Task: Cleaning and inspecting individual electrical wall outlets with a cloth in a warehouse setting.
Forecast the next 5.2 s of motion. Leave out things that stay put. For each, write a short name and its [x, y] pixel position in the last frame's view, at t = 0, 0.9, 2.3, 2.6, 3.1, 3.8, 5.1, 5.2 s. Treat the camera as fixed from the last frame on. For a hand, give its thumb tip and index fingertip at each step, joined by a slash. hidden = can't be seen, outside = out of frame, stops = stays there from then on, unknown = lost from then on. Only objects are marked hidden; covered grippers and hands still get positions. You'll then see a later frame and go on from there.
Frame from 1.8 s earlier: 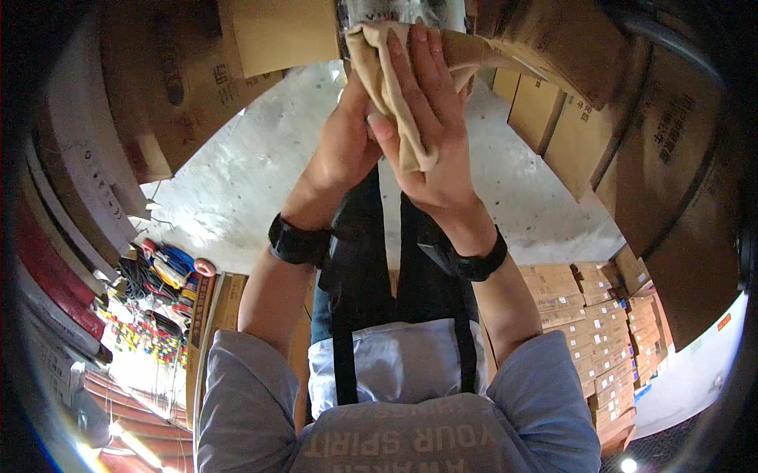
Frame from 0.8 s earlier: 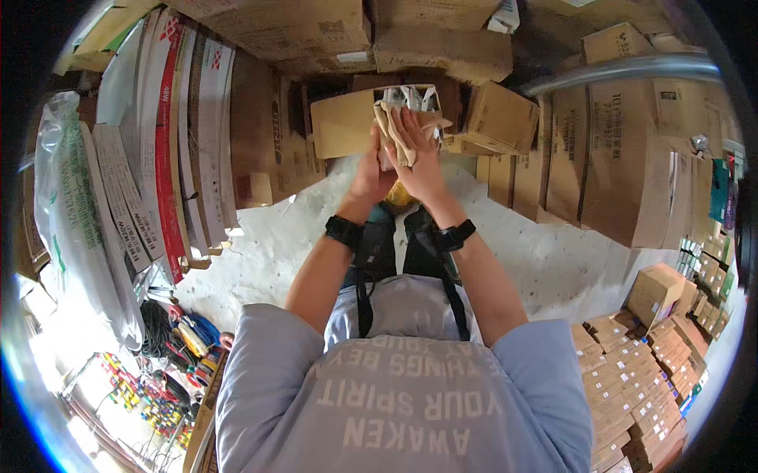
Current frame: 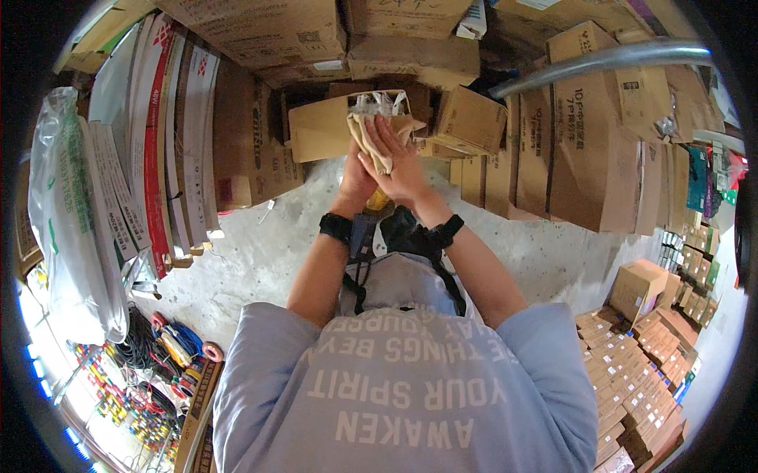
beige cleaning cloth: [379, 137] [374, 138] [370, 120] [376, 107] [366, 132] [370, 125] [364, 132] [368, 119]
white wall outlet in clear plastic wrapper: [368, 151] [362, 146] [366, 136] [369, 133] [356, 127] [358, 121] [363, 132] [362, 135]
left hand: [356, 132]/[377, 122] [347, 126]/[372, 118] [354, 117]/[380, 112] [353, 113]/[383, 113] [342, 118]/[369, 116] [338, 109]/[363, 108] [345, 125]/[363, 115] [351, 121]/[371, 114]
right hand: [363, 158]/[369, 121] [364, 155]/[363, 126] [358, 138]/[364, 106] [366, 121]/[369, 94] [357, 150]/[368, 119] [360, 141]/[373, 104] [351, 153]/[352, 118] [356, 141]/[360, 106]

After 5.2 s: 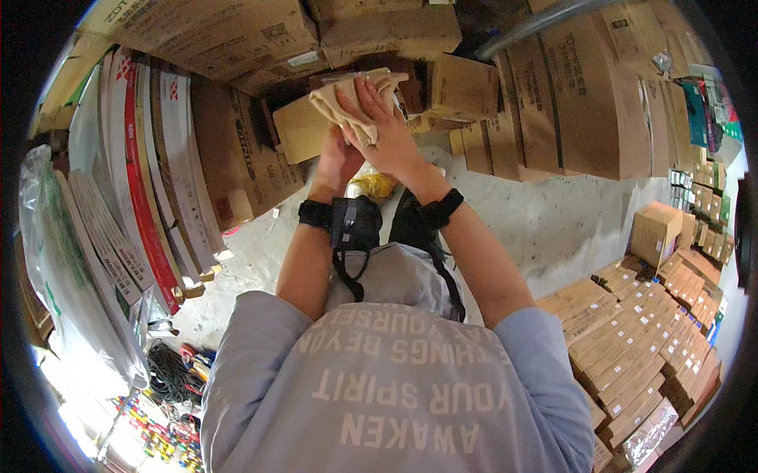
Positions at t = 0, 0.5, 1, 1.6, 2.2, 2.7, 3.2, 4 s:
beige cleaning cloth: [354, 102] [384, 103] [393, 92] [360, 118] [337, 103] [326, 154] [339, 96] [328, 143]
white wall outlet in clear plastic wrapper: [352, 121] [362, 117] [359, 108] [326, 122] [346, 133] [324, 128] [344, 131] [329, 126]
left hand: [337, 109]/[357, 98] [352, 111]/[350, 93] [335, 107]/[340, 96] [288, 114]/[328, 93] [355, 157]/[326, 109] [287, 127]/[326, 111] [311, 119]/[351, 105] [324, 152]/[326, 116]
right hand: [347, 127]/[343, 90] [379, 117]/[378, 105] [381, 108]/[388, 100] [350, 149]/[342, 104] [333, 131]/[321, 88] [334, 177]/[310, 147] [340, 119]/[329, 88] [335, 174]/[310, 138]

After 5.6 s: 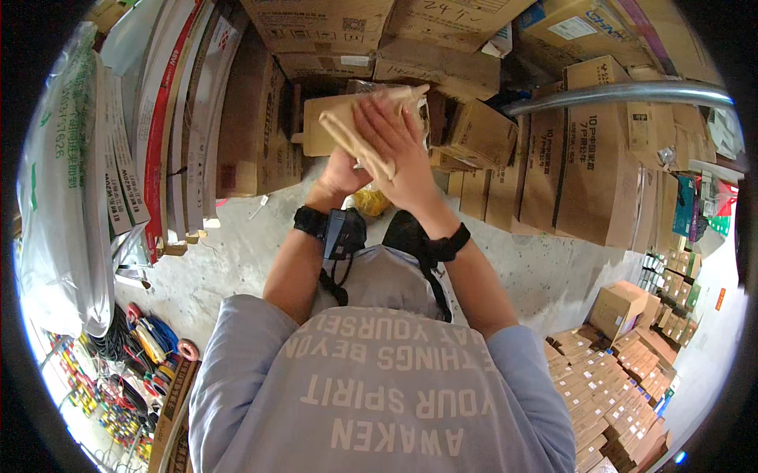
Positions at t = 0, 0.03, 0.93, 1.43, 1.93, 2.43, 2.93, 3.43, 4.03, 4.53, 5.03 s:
beige cleaning cloth: [370, 128] [376, 121] [379, 128] [407, 106] [387, 157] [390, 142] [388, 148] [405, 124] [414, 119] [406, 126] [398, 132]
white wall outlet in clear plastic wrapper: [372, 130] [375, 137] [383, 121] [383, 133] [376, 112] [379, 121] [381, 123] [387, 146] stops
left hand: [381, 163]/[375, 123] [386, 171]/[379, 127] [366, 129]/[382, 115] [355, 114]/[392, 111] [340, 105]/[390, 103] [360, 119]/[390, 114] [361, 122]/[391, 116] [377, 128]/[400, 124] [372, 125]/[404, 122] [367, 127]/[400, 126] [363, 130]/[393, 129]
right hand: [368, 156]/[363, 111] [369, 150]/[365, 106] [365, 154]/[364, 113] [395, 120]/[402, 87] [376, 187]/[379, 137] [377, 164]/[376, 124] [379, 171]/[380, 127] [393, 147]/[400, 105] [397, 142]/[402, 105] [397, 141]/[399, 109] [388, 152]/[388, 119]

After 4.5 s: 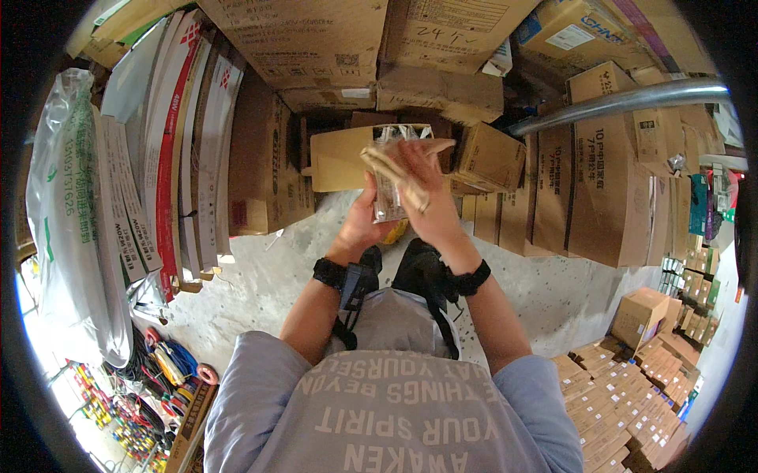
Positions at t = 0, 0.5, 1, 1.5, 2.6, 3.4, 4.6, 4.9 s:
beige cleaning cloth: [404, 169] [397, 176] [401, 170] [386, 194] [407, 202] [423, 184] [466, 209] [463, 199]
white wall outlet in clear plastic wrapper: [390, 189] [389, 188] [391, 191] [374, 174] [367, 184] [410, 203] [448, 197] [451, 183]
left hand: [367, 171]/[401, 166] [364, 173]/[395, 169] [367, 170]/[400, 168] [348, 169]/[385, 165] [340, 171]/[377, 165] [397, 190]/[418, 183] [434, 199]/[431, 194] [446, 188]/[433, 172]
right hand: [396, 185]/[396, 152] [389, 197]/[386, 163] [398, 188]/[397, 156] [386, 215]/[374, 187] [403, 213]/[407, 181] [418, 194]/[423, 168] [462, 212]/[463, 201] [462, 191]/[457, 186]

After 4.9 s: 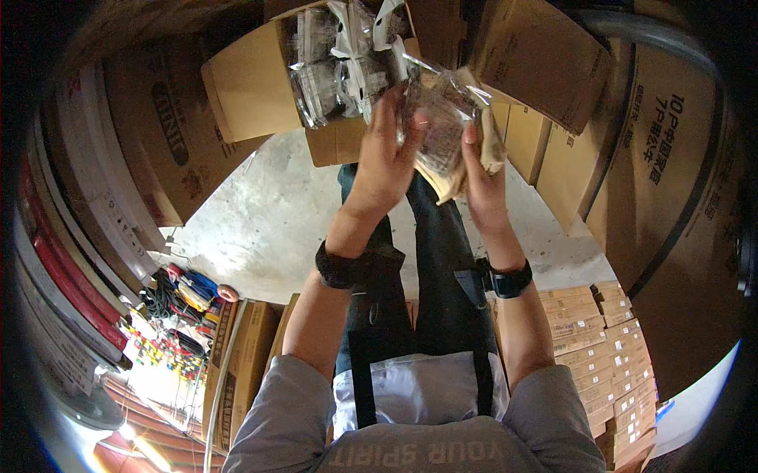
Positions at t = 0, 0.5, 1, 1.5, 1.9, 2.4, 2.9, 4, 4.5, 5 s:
beige cleaning cloth: [469, 148] [428, 125] [455, 140] [444, 116] [434, 119] [446, 120] [441, 113] [462, 216] [443, 245] [423, 245]
white wall outlet in clear plastic wrapper: [439, 121] [383, 97] [378, 95] [379, 84] [370, 86] [375, 89] [377, 87] [361, 80] stops
white wall outlet in clear plastic wrapper: [399, 59] [399, 59] [399, 59] [399, 59] [399, 59] [399, 59] [403, 69] [441, 137] [403, 168] [379, 152]
left hand: [432, 126]/[406, 88] [417, 135]/[377, 59] [388, 116]/[377, 60] [395, 107]/[374, 51] [382, 111]/[365, 56] [386, 112]/[374, 58] [389, 110]/[375, 58] [391, 146]/[391, 73] [405, 181]/[404, 101] [310, 137]/[361, 97]
right hand: [465, 134]/[461, 115] [421, 154]/[419, 136] [453, 156]/[447, 145] [457, 122]/[459, 100] [416, 97]/[429, 90] [406, 82]/[423, 76] [405, 89]/[412, 85] [446, 178]/[460, 176] [420, 200]/[438, 197] [426, 180]/[443, 196]

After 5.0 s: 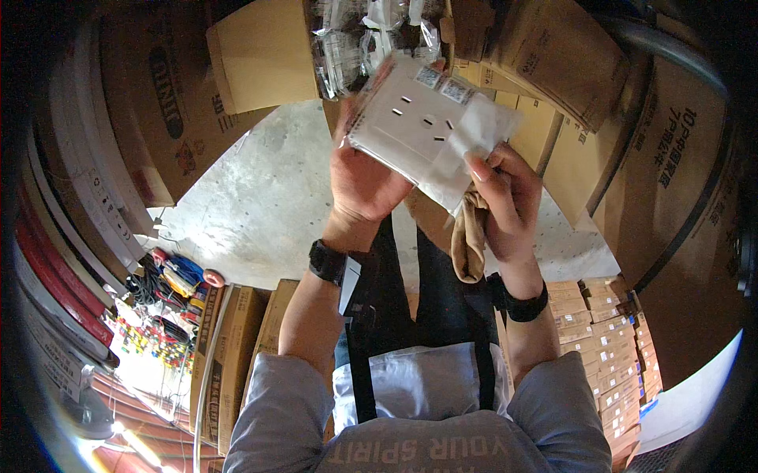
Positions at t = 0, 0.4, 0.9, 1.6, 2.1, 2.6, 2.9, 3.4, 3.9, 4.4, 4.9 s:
beige cleaning cloth: [459, 231] [429, 220] [473, 160] [391, 143] [388, 140] [389, 143] [394, 143] [393, 142] [391, 135] stops
white wall outlet in clear plastic wrapper: [424, 128] [402, 115] [341, 121] hidden hidden hidden hidden hidden hidden hidden hidden
left hand: [335, 108]/[393, 72] [294, 106]/[379, 48] [252, 118]/[343, 69] [324, 109]/[368, 102] [302, 135]/[359, 95] unknown
right hand: [469, 162]/[480, 181] [442, 151]/[440, 173] [498, 140]/[486, 128] [367, 196]/[355, 143] [361, 192]/[354, 135] [364, 194]/[355, 140] [369, 193]/[358, 142] [371, 190]/[358, 140] [371, 184]/[373, 117] [376, 176]/[371, 116] [375, 176]/[369, 125]

